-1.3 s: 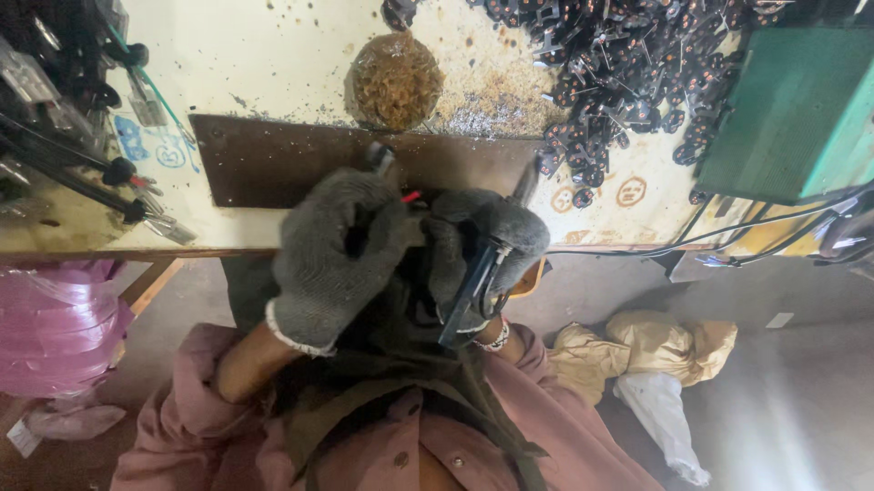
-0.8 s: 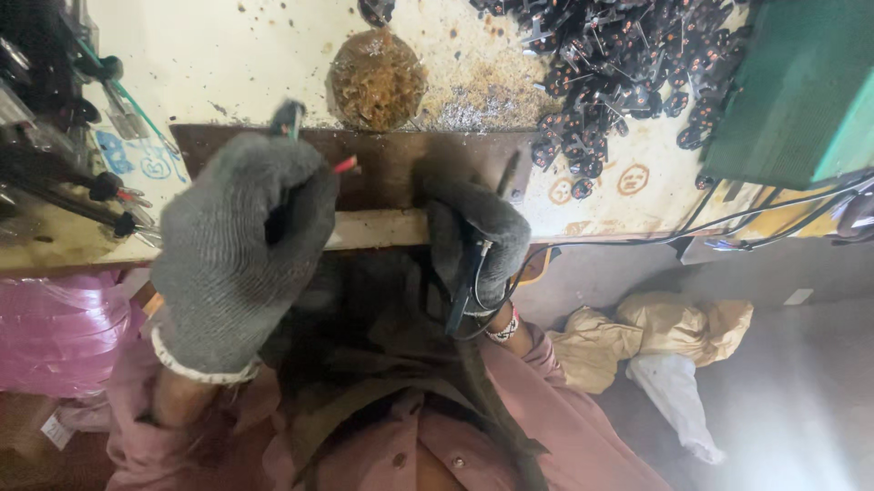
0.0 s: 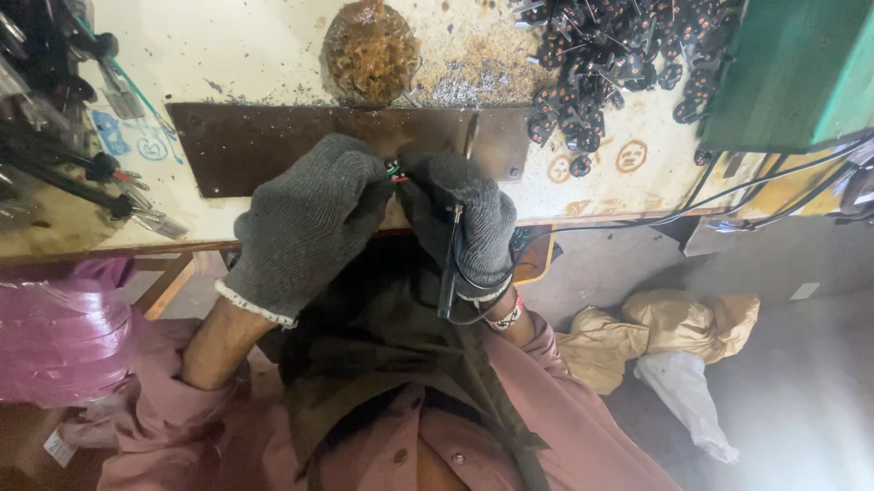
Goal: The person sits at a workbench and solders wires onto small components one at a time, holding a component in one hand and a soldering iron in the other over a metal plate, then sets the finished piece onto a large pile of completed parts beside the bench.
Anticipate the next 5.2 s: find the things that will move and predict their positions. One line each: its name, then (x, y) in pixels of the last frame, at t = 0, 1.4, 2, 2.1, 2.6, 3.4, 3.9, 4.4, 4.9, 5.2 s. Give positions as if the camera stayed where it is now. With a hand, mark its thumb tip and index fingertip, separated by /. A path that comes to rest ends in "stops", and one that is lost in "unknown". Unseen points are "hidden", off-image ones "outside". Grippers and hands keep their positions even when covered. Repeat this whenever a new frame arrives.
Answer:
soldering iron with dark blue handle: (457, 218) (475, 255) (456, 257) (456, 253) (467, 251) (459, 255) (457, 257) (535, 281) (564, 183) (498, 194)
black cable with red and green wires: (392, 176) (399, 172) (402, 178) (402, 175) (404, 173) (406, 178) (404, 185) (352, 173) (352, 175) (358, 166)
left hand: (377, 192)/(374, 180) (394, 178)/(380, 173) (392, 196)/(390, 179) (392, 192)/(389, 177) (391, 182)/(385, 175) (394, 198)/(390, 178) (397, 225)/(389, 187) (356, 178)/(348, 178) (353, 175)/(340, 172) (342, 175)/(338, 183)
right hand: (410, 189)/(423, 167) (447, 233)/(449, 218) (421, 254)/(437, 232) (424, 255)/(441, 230) (436, 240)/(450, 224) (432, 234)/(442, 226) (437, 258)/(445, 236) (497, 230)/(494, 250) (530, 149)/(569, 134) (448, 172)/(471, 144)

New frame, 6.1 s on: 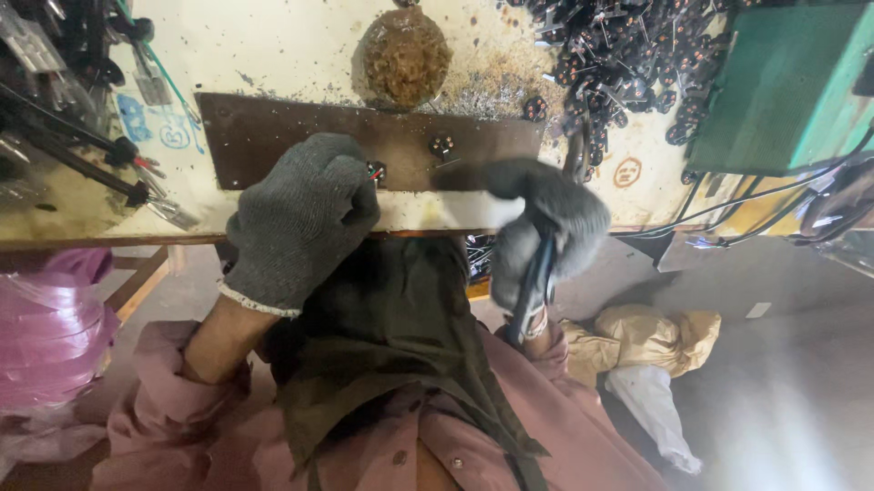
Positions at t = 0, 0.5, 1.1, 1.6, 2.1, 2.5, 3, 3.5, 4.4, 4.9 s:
soldering iron with dark blue handle: (549, 239) (504, 218) (517, 194) (503, 185) (572, 201) (551, 246) (480, 236) (479, 238) (486, 217) (487, 223)
black cable with red and green wires: (373, 172) (408, 183) outside outside hidden hidden hidden hidden hidden hidden
black cable with red and green wires: hidden hidden hidden hidden (421, 210) (344, 207) (342, 203) (357, 217) (379, 212) (396, 224)
left hand: (368, 197)/(357, 192) (408, 203)/(405, 183) (463, 81)/(413, 19) outside (345, 275)/(355, 223) (348, 217)/(346, 206) (352, 213)/(348, 194) (367, 228)/(361, 198) (375, 219)/(379, 217) (390, 231)/(388, 220)
right hand: (490, 188)/(500, 166) (460, 194)/(458, 197) (484, 164)/(511, 151) (470, 160)/(478, 134) (492, 169)/(501, 132) (462, 177)/(461, 176) (408, 220)/(410, 207) (411, 216)/(424, 222) (437, 192)/(425, 176) (414, 219)/(428, 197)

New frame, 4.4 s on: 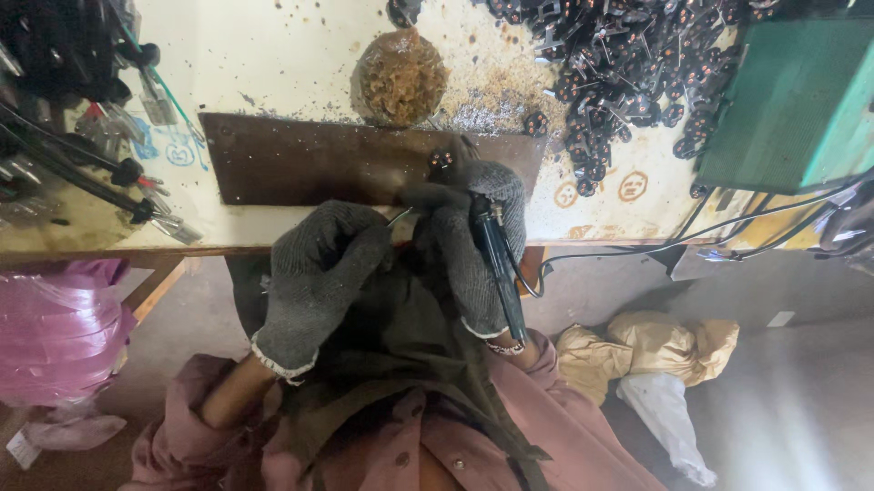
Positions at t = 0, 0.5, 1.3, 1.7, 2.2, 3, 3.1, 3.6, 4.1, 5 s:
soldering iron with dark blue handle: (489, 235) (489, 241) (473, 226) (474, 228) (501, 265) (463, 260) (463, 257) (470, 252) stops
black cable with red and green wires: (382, 229) (399, 242) (352, 200) (351, 201) (333, 209) (324, 220) stops
small black plug insert with pins: (440, 161) (440, 161) (426, 180) (414, 179) (399, 174) stops
left hand: (377, 237)/(381, 234) (392, 249)/(391, 237) (354, 201)/(342, 186) (366, 198)/(356, 183) (381, 207)/(375, 187) (396, 190)/(381, 188) (397, 194)/(385, 179) (392, 194)/(380, 190) (391, 204)/(385, 182) (388, 202)/(386, 181)
right hand: (440, 209)/(428, 193) (416, 236)/(430, 215) (414, 213)/(452, 160) (415, 221)/(451, 174) (448, 218)/(466, 210) (433, 250)/(444, 226) (437, 255)/(443, 228) (445, 246)/(452, 214) (441, 250)/(446, 221) (443, 243)/(446, 226)

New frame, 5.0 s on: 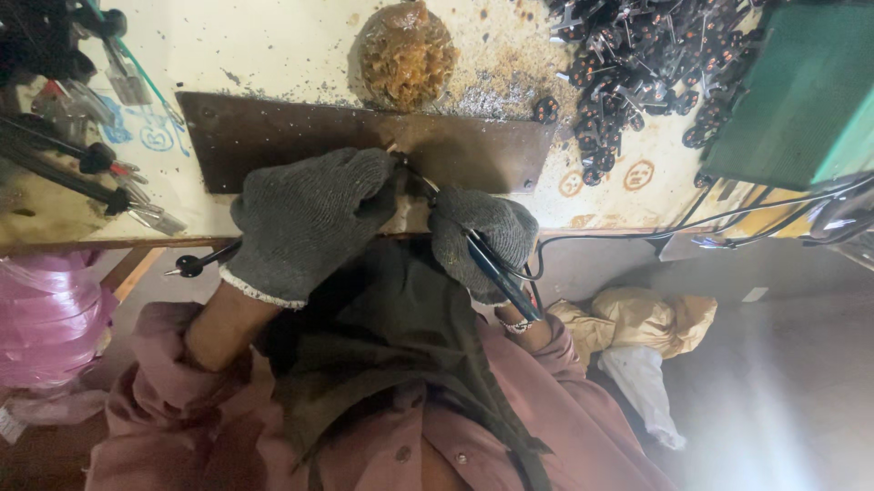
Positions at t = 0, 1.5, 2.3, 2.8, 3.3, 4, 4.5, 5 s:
soldering iron with dark blue handle: (471, 239) (426, 255) (481, 229) (489, 226) (494, 236) (466, 226) stops
black cable with red and green wires: (321, 207) (379, 189) (383, 194) (378, 199) (372, 188) (385, 221) (384, 196) (372, 205)
small black plug insert with pins: (396, 158) (409, 172) (405, 166) (391, 159) (386, 148) (396, 176) (402, 181) (409, 182)
left hand: (386, 188)/(385, 166) (403, 193)/(388, 190) (390, 223)/(390, 205) (384, 236)/(389, 215) (386, 205)/(374, 193) (391, 228)/(389, 211) (385, 199)/(382, 184) (391, 200)/(390, 181)
right hand: (441, 228)/(444, 211) (416, 235)/(405, 215) (432, 231)/(436, 202) (438, 213)/(473, 168) (439, 200)/(455, 192) (411, 213)/(438, 182) (423, 201)/(437, 180) (412, 207)/(422, 171)

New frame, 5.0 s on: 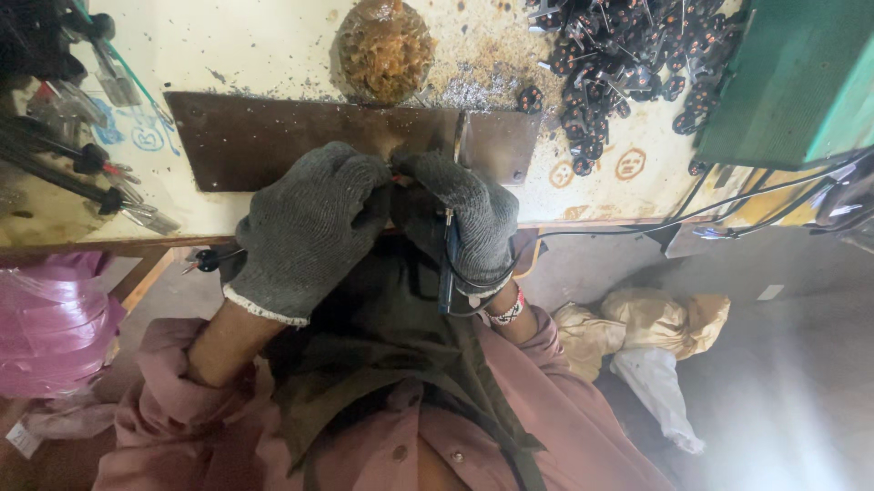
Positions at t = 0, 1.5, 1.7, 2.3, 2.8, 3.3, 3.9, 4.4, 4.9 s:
soldering iron with dark blue handle: (451, 218) (457, 247) (455, 252) (458, 250) (543, 200) (567, 174) (473, 229) (501, 274) (433, 210)
black cable with red and green wires: (362, 198) (316, 216) (316, 216) (315, 216) (317, 218) (291, 209) (295, 214) (295, 209) (323, 221)
small black plug insert with pins: (399, 175) (395, 168) (395, 169) (394, 171) (393, 172) (359, 169) (358, 168) (372, 169) hidden
left hand: (381, 193)/(379, 174) (384, 188)/(380, 176) (384, 191)/(380, 176) (383, 193)/(381, 180) (385, 191)/(382, 175) (350, 181)/(340, 180) (345, 170)/(341, 182) (353, 164)/(353, 181) (378, 202)/(374, 185)
right hand: (403, 200)/(410, 162) (430, 234)/(435, 216) (418, 245)/(432, 221) (426, 234)/(435, 220) (508, 196)/(514, 169) (531, 119)/(549, 99) (443, 206)/(442, 166) (474, 205)/(473, 191) (418, 188)/(410, 165)

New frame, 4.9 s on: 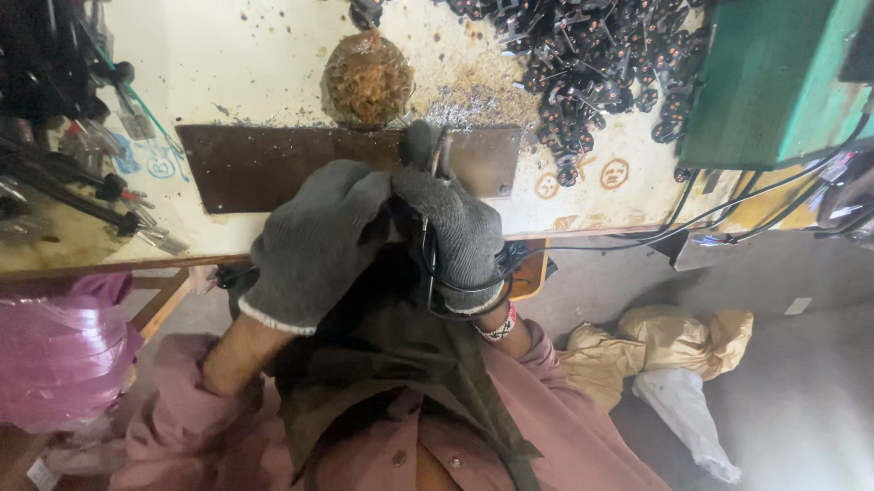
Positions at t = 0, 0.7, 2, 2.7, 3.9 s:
soldering iron with dark blue handle: (427, 225) (498, 210) (471, 226) (464, 243) (466, 218)
black cable with red and green wires: hidden hidden (373, 223) (371, 235) (306, 126)
left hand: (373, 219)/(368, 203) (395, 133)/(396, 70) (356, 237)/(354, 217) (364, 250)/(360, 225) (339, 93)/(319, 116)
right hand: (413, 205)/(403, 183) (464, 184)/(478, 171) (430, 227)/(445, 194) (397, 237)/(406, 208) (420, 182)/(442, 150)

